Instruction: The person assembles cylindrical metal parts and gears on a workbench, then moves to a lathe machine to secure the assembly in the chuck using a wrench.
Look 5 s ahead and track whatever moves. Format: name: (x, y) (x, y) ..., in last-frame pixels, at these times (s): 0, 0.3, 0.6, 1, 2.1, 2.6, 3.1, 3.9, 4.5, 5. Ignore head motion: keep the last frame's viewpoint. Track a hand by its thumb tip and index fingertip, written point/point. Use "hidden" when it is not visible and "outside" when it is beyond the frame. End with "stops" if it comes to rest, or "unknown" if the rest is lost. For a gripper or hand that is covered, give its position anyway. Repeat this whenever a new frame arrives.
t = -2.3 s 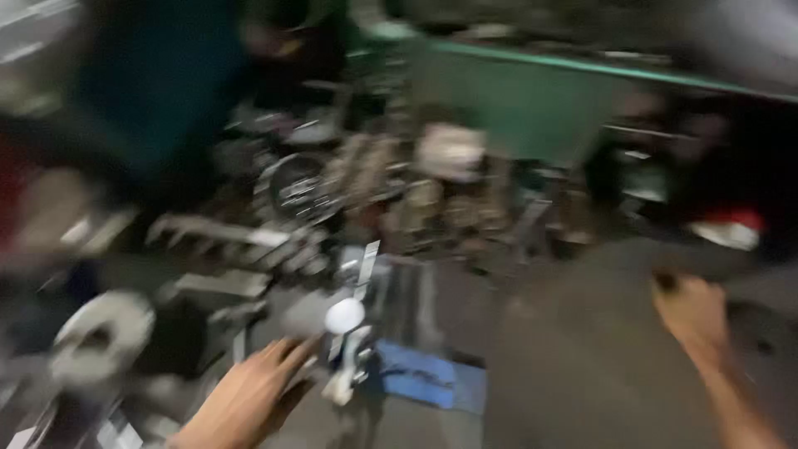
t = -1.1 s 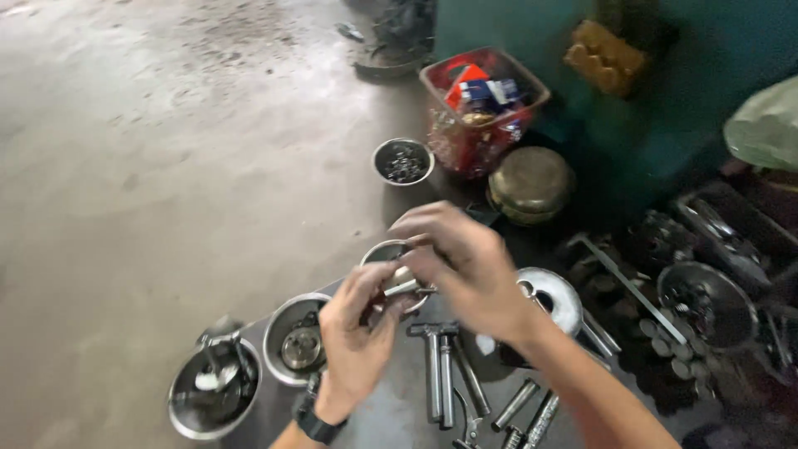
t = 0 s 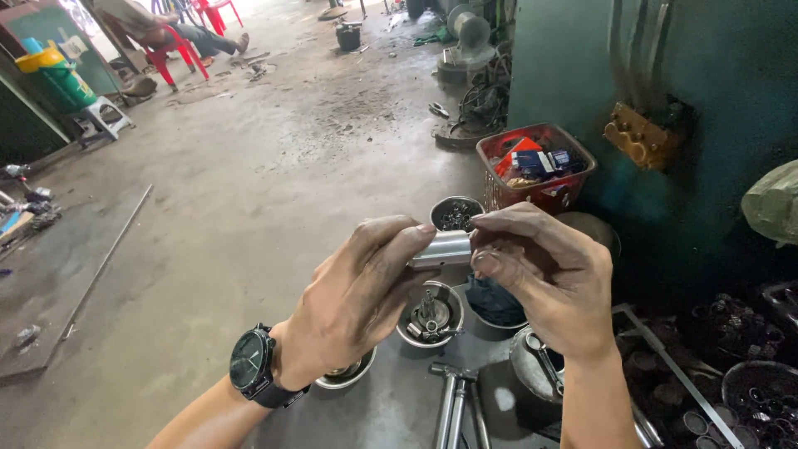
shiny steel cylindrical pin: (441, 249) (447, 258) (582, 270) hidden hidden hidden hidden hidden hidden (547, 414)
steel connecting rod: (545, 363) (545, 363) (545, 363) (560, 380) (506, 418) (505, 421) (498, 420) (493, 420) (488, 413) (473, 392)
needle roller bearing: hidden hidden hidden hidden hidden hidden hidden hidden (687, 401) (496, 372)
left hand: (420, 284)/(422, 224) (431, 281)/(431, 236) (499, 327)/(496, 291) (513, 432)/(516, 411) (515, 395)/(533, 401) (516, 399)/(533, 406) (508, 400)/(525, 404) (502, 396)/(521, 399) (494, 378)/(512, 379) (488, 369)/(499, 365)
right hand: (478, 262)/(480, 220) (467, 284)/(454, 226) (575, 244)/(552, 256) (553, 402)/(573, 395) (653, 417)/(669, 418) (711, 438)/(718, 435) (645, 436)/(644, 445) (660, 431)/(674, 445) (674, 396)/(679, 404) (535, 384)/(529, 377)

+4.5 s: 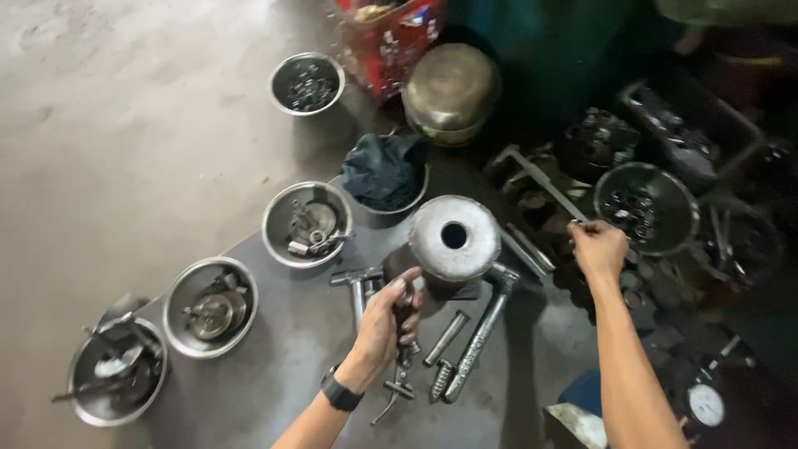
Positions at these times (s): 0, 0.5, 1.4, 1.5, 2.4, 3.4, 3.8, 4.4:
shiny steel cylindrical pin: hidden (458, 303) (408, 302) (411, 301) (400, 297) (415, 301) (404, 308) hidden
steel connecting rod: (403, 318) (380, 308) (365, 321) (369, 320) (384, 315) (400, 324) (388, 322) (449, 228)
needle roller bearing: (577, 226) (398, 280) (389, 305) (394, 303) (387, 295) (404, 302) (396, 308) (489, 233)
left hand: (399, 284)/(420, 274) (389, 282)/(401, 269) (392, 321)/(387, 292) (396, 322)/(391, 289) (373, 300)/(383, 269) (387, 304)/(402, 336) (384, 304)/(397, 305) (458, 244)/(461, 249)
right hand: (567, 225)/(571, 229) (441, 278)/(434, 270) (414, 317)/(411, 290) (416, 318)/(412, 291) (402, 311)/(399, 289) (415, 313)/(408, 290) (402, 319)/(399, 298) (491, 239)/(486, 236)

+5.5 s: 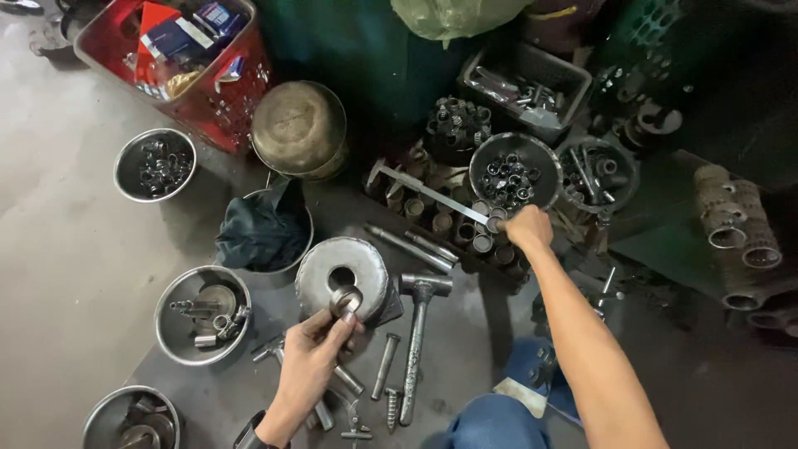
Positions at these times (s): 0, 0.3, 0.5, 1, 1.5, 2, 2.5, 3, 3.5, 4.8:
shiny steel cylindrical pin: hidden hidden hidden hidden hidden hidden hidden hidden (369, 275) (328, 297)
steel connecting rod: (344, 307) (351, 308) (354, 310) (367, 314) (370, 317) (374, 318) (362, 315) (316, 320) (288, 317) (307, 316)
needle roller bearing: hidden hidden hidden hidden hidden hidden hidden (414, 245) (296, 293) (317, 298)
left hand: (348, 318)/(358, 323) (356, 319)/(366, 327) (359, 320)/(369, 328) (371, 325)/(381, 334) (374, 329)/(384, 331) (378, 331)/(387, 337) (367, 328)/(377, 338) (337, 324)/(340, 298) (292, 302)/(304, 294) (293, 307)/(304, 270)
right hand: (495, 224)/(519, 226) (480, 225)/(491, 223) (473, 228)/(493, 222) (492, 234)/(497, 232) (479, 237)/(488, 229) (507, 229)/(508, 219) (488, 245)/(493, 238) (416, 257)/(417, 254) (365, 270)/(355, 255) (332, 313)/(331, 289)

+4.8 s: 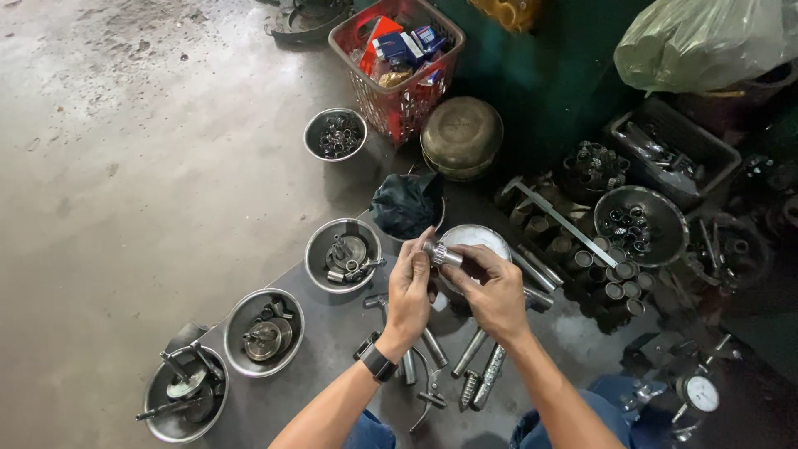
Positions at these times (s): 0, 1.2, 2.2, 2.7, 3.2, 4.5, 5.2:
steel connecting rod: (428, 264) (440, 280) (423, 259) (429, 260) (428, 266) (420, 248) (441, 261)
needle roller bearing: (439, 253) (445, 253) (432, 251) (434, 253) (429, 253) (440, 254) (582, 205)
left hand: (422, 251)/(435, 229) (427, 252)/(450, 272) (412, 251)/(422, 227) (422, 257)/(429, 231) (420, 260)/(425, 236) (435, 251)/(443, 250) (448, 267)/(461, 275)
right hand: (447, 269)/(451, 251) (458, 268)/(453, 247) (444, 267)/(447, 249) (447, 267)/(446, 249) (439, 265)/(440, 248) (460, 259)/(459, 239) (579, 203)/(580, 206)

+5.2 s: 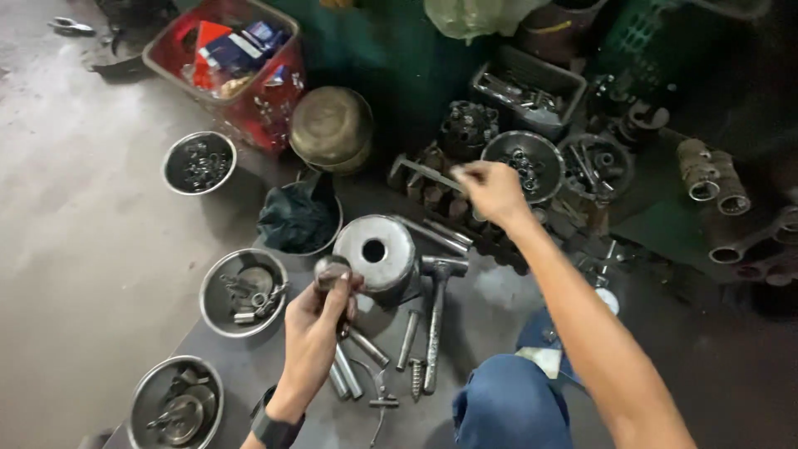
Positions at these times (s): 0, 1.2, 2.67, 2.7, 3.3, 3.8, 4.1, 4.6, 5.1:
steel connecting rod: (332, 278) (352, 289) (377, 275) (378, 275) (345, 281) (340, 275) (345, 276) stops
left hand: (339, 281)/(358, 284) (360, 292)/(367, 299) (388, 281)/(387, 280) (388, 281)/(386, 282) (354, 286)/(361, 293) (348, 279)/(359, 284) (355, 279)/(365, 287) stops
right hand: (455, 173)/(459, 175) (507, 223)/(521, 230) (512, 240)/(523, 232) (511, 240)/(524, 234) (500, 235)/(508, 226) (502, 235)/(510, 231) (494, 243)/(495, 244) (501, 244)/(503, 241) (501, 253)/(502, 263)

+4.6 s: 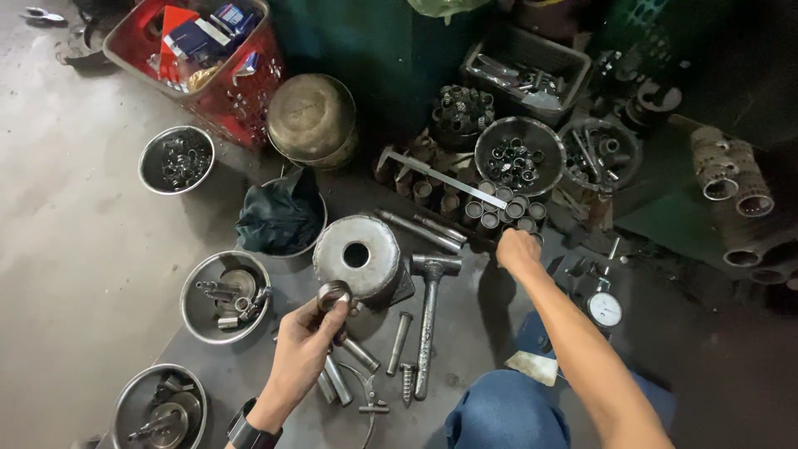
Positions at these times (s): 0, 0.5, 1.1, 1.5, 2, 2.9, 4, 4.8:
shiny steel cylindrical pin: hidden hidden hidden (366, 273) (337, 248) (309, 272) (330, 261) (318, 252)
steel connecting rod: (333, 302) (336, 300) (325, 301) (296, 300) (288, 292) (294, 284) (313, 282) (276, 280)
needle roller bearing: hidden hidden (422, 231) (295, 270) (306, 268) (296, 272) (316, 265) (291, 262)
left hand: (343, 305)/(354, 311) (346, 307)/(355, 310) (339, 287)/(348, 277) (296, 278)/(310, 270) (295, 277)/(309, 259) (277, 277)/(283, 244) (302, 273)/(320, 310) (250, 284)/(244, 245)
right hand: (507, 246)/(508, 243) (506, 254)/(507, 264) (434, 242)/(435, 237) (339, 266)/(335, 263) (340, 257)/(333, 241) (313, 286)/(309, 260) (324, 277)/(314, 256) (315, 262)/(305, 239)

